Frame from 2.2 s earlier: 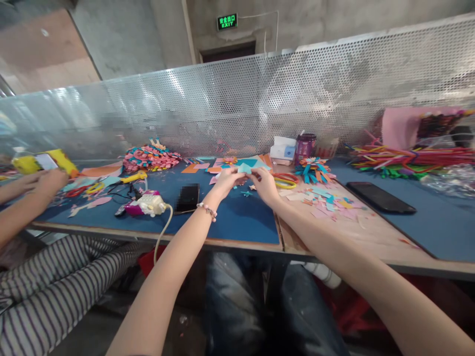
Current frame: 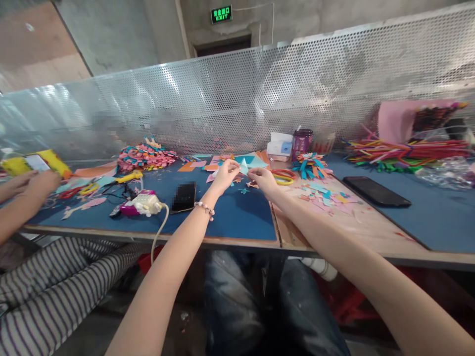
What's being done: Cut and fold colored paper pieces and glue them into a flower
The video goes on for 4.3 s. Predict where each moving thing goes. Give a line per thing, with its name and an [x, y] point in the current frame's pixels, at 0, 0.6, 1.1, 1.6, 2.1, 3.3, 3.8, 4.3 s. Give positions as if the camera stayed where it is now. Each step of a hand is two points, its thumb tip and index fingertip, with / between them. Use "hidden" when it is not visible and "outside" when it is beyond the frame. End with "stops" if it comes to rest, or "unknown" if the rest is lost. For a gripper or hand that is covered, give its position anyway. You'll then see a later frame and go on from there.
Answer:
left hand: [242, 169]/[239, 167] [245, 173]/[244, 164] [244, 172]/[246, 169] [245, 174]/[242, 166] stops

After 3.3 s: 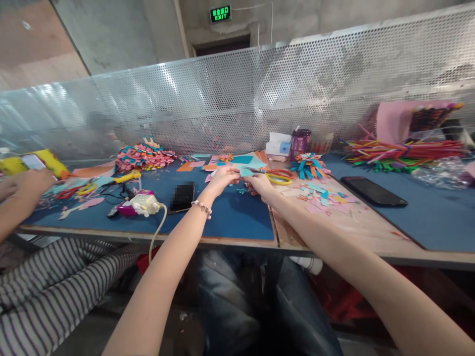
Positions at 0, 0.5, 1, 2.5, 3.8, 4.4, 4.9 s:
right hand: [243, 178]/[247, 181] [249, 174]/[247, 175] [247, 175]/[247, 175] [243, 175]/[246, 177] [246, 175]/[243, 174] [248, 173]/[248, 177] [247, 174]/[250, 169]

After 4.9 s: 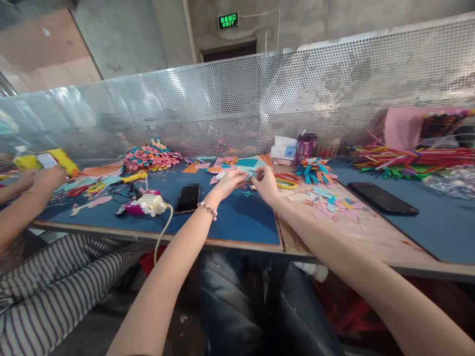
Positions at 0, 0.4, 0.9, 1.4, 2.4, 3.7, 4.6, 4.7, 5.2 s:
right hand: [253, 177]/[256, 172] [250, 173]/[250, 173] [252, 172]/[250, 172] [252, 173]/[250, 172] [253, 182]/[246, 178] [250, 177]/[250, 177] stops

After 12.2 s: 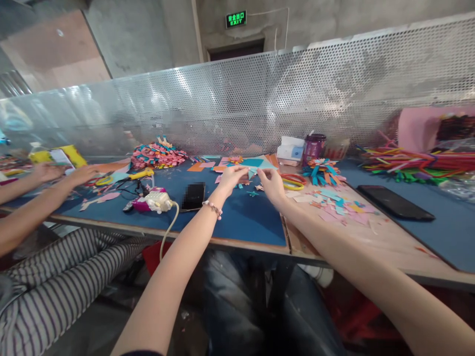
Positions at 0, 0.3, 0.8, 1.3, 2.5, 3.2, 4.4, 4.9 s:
left hand: [251, 169]/[252, 170] [253, 172]/[254, 173] [254, 180]/[254, 183] [250, 180]/[251, 182] [257, 179]/[257, 183] stops
right hand: [258, 171]/[258, 173] [256, 172]/[254, 177] [257, 177]/[257, 181] [253, 182]/[254, 176] [258, 177]/[259, 177] [255, 175]/[257, 172] [255, 182]/[256, 184] [254, 179]/[256, 178]

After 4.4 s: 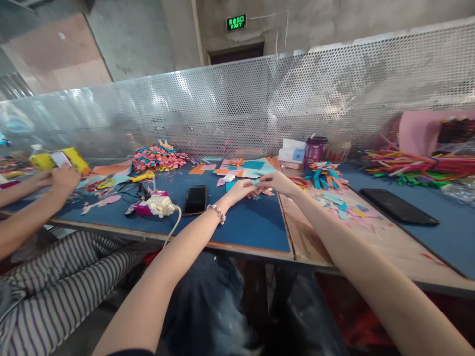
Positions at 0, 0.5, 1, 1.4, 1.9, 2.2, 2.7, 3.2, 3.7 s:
right hand: [257, 186]/[259, 187] [257, 182]/[258, 182] [257, 180]/[258, 180] [256, 182]/[258, 183] [257, 179]/[261, 183] [257, 180]/[258, 182] [260, 177]/[258, 182] [258, 179]/[256, 181] [259, 183]/[255, 178]

